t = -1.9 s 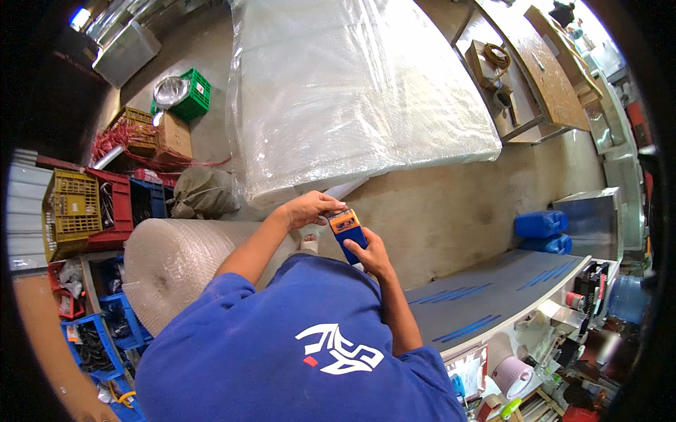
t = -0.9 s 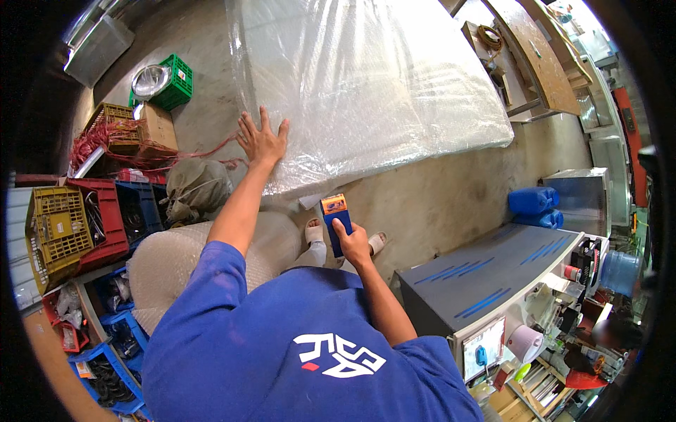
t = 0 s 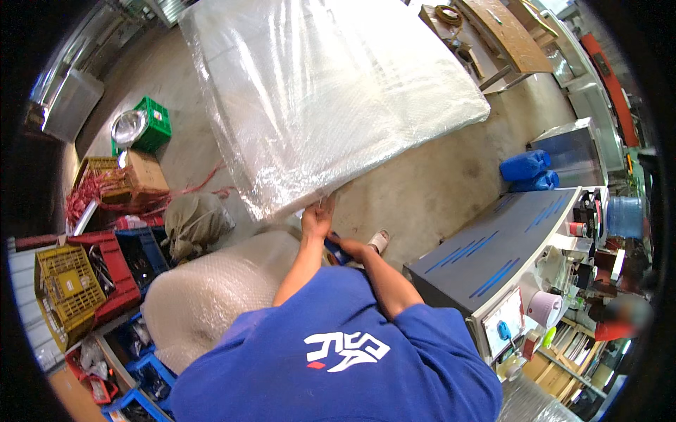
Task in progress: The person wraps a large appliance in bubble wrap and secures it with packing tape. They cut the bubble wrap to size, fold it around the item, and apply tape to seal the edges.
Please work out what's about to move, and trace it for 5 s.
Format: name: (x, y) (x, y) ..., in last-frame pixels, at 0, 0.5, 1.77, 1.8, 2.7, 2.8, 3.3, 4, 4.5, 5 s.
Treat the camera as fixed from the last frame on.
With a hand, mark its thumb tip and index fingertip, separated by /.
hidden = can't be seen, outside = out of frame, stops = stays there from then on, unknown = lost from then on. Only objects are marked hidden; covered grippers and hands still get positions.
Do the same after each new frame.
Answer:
blue and orange tape dispenser: (336, 251) (405, 220) (431, 164) (429, 165) (465, 169) (468, 160) (468, 126) (461, 139) (441, 158) (473, 189)
left hand: (318, 208)/(314, 193) (385, 188)/(389, 196) (428, 140)/(442, 130) (426, 144)/(440, 135) (464, 141)/(455, 150) (468, 135)/(463, 147) (455, 97)/(454, 103) (449, 102)/(458, 87) (437, 127)/(449, 124) (417, 132)/(422, 126)
right hand: (328, 231)/(328, 248) (406, 224)/(403, 221) (431, 158)/(426, 168) (430, 158)/(426, 169) (468, 170)/(458, 173) (474, 163)/(466, 164) (473, 127)/(467, 133) (465, 138)/(460, 152) (443, 146)/(436, 157) (479, 180)/(469, 186)

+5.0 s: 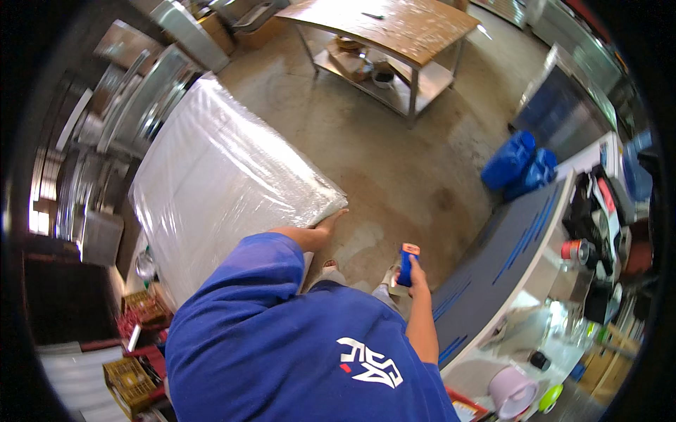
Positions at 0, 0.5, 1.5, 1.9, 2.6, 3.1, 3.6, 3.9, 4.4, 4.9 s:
blue and orange tape dispenser: (407, 266) (415, 207) (381, 141) (408, 126) (366, 162) (359, 194) (364, 210) (367, 210) (373, 195) (375, 62)
large bubble wrap sheet: (222, 185) (222, 185) (222, 185) (222, 185) (222, 185) (222, 185) (261, 230) (259, 233) (253, 221) (228, 220)
left hand: (319, 233)/(330, 220) (330, 180)/(318, 170) (338, 202)/(304, 184) (354, 178)/(323, 180) (323, 204)/(325, 206) (296, 247)/(270, 266) (352, 236)/(361, 218) (349, 238)/(343, 226) (341, 251)/(334, 233) (260, 278)/(256, 291)
right hand: (413, 254)/(403, 264) (421, 192)/(413, 207) (375, 135)/(382, 146) (400, 124)/(408, 134) (370, 156)/(370, 155) (358, 192)/(366, 192) (359, 212)/(371, 210) (349, 219)/(356, 218) (359, 199)/(374, 195) (373, 65)/(379, 65)

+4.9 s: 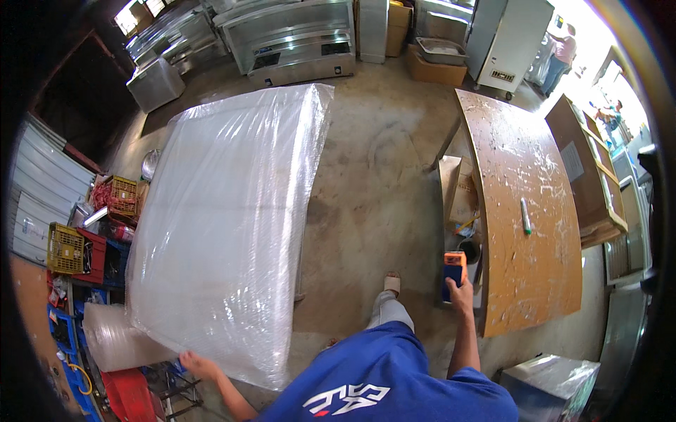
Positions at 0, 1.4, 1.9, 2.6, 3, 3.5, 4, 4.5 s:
blue and orange tape dispenser: (454, 275) hidden hidden hidden hidden hidden hidden (516, 235)
large bubble wrap sheet: (227, 227) (227, 227) (266, 132) (266, 117) (266, 117) (268, 120) (247, 167) (248, 160)
left hand: (192, 350)/(185, 350) (337, 108)/(330, 105) (314, 121)/(322, 127) (316, 100)/(315, 90) (309, 110)/(311, 99) (309, 106)/(309, 92) (321, 107)/(314, 107) (318, 147)/(323, 157)
right hand: (449, 278)/(454, 279) (340, 117)/(345, 110) (332, 115)/(324, 110) (332, 122)/(326, 122) (333, 116)/(329, 115) (329, 102)/(323, 101) (321, 90)/(319, 93) (321, 94)/(321, 92)

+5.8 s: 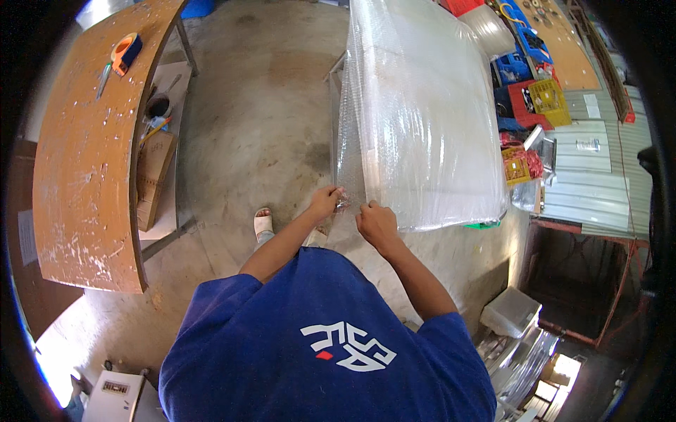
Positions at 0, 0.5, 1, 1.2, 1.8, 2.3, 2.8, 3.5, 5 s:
large bubble wrap sheet: (423, 121) (428, 133) (429, 134) (428, 134) (428, 137) (429, 135) (429, 134) (426, 135) (428, 145)
left hand: (342, 189)/(346, 193) (344, 209)/(331, 197) (360, 208)/(354, 201) (361, 206)/(355, 205) (362, 194)/(351, 198) (363, 197)/(356, 201) (346, 202)/(347, 206) (341, 198)/(340, 204) (355, 205)/(358, 209)
right hand: (360, 215)/(364, 212) (375, 218)/(379, 212) (375, 208)/(382, 206) (376, 209)/(382, 203) (378, 206)/(379, 198) (382, 208)/(382, 202) (399, 205)/(403, 199) (375, 208)/(382, 196) (356, 235)/(370, 212)

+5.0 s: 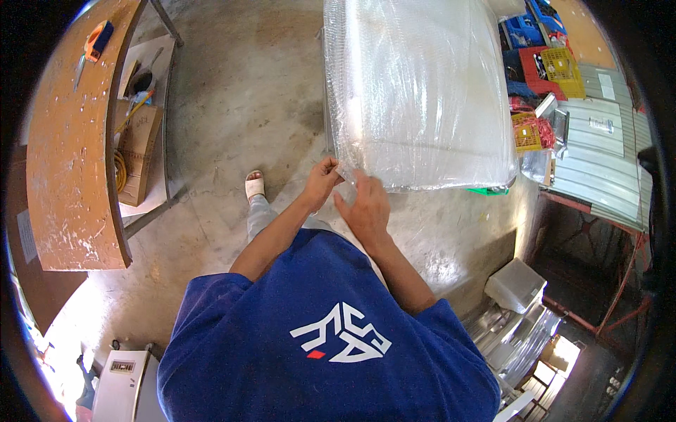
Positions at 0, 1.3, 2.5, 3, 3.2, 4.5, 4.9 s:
blue and orange tape dispenser: (98, 40) (98, 40) (98, 40) hidden hidden (100, 43) (178, 153)
large bubble wrap sheet: (423, 95) (416, 87) (408, 69) (437, 92) (450, 108) (408, 127) (397, 121)
left hand: (340, 163)/(344, 167) (332, 164)/(349, 171) (322, 171)/(315, 167) (320, 164)/(328, 178) (342, 167)/(354, 196) (373, 176)/(377, 185) (357, 159)/(367, 157)
right hand: (338, 196)/(353, 170) (337, 198)/(337, 191) (335, 193)/(337, 173) (323, 178)/(336, 170) (335, 192)/(352, 170) (106, 41)/(99, 38) (171, 139)/(173, 146)

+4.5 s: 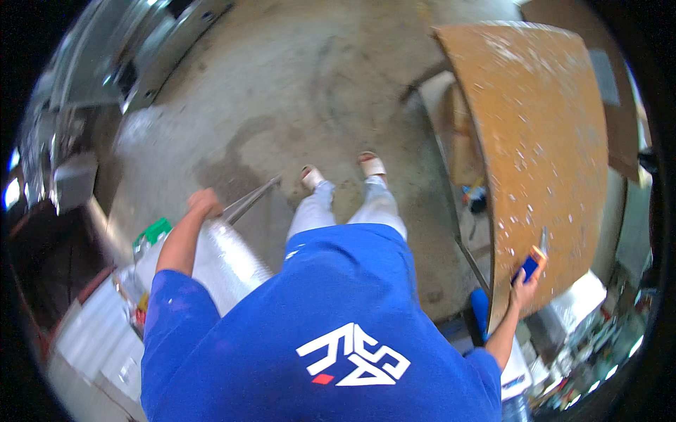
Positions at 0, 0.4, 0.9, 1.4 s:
blue and orange tape dispenser: (529, 268) (383, 188) (210, 245) (248, 224)
large bubble wrap sheet: (217, 269) (226, 268) (184, 278) (199, 275)
left hand: (216, 213)/(210, 205) (236, 218)/(231, 223) (245, 215)/(235, 211) (251, 213)/(247, 213)
right hand: (522, 270)/(532, 273) (393, 207)/(398, 188) (213, 255)/(231, 242) (247, 232)/(273, 215)

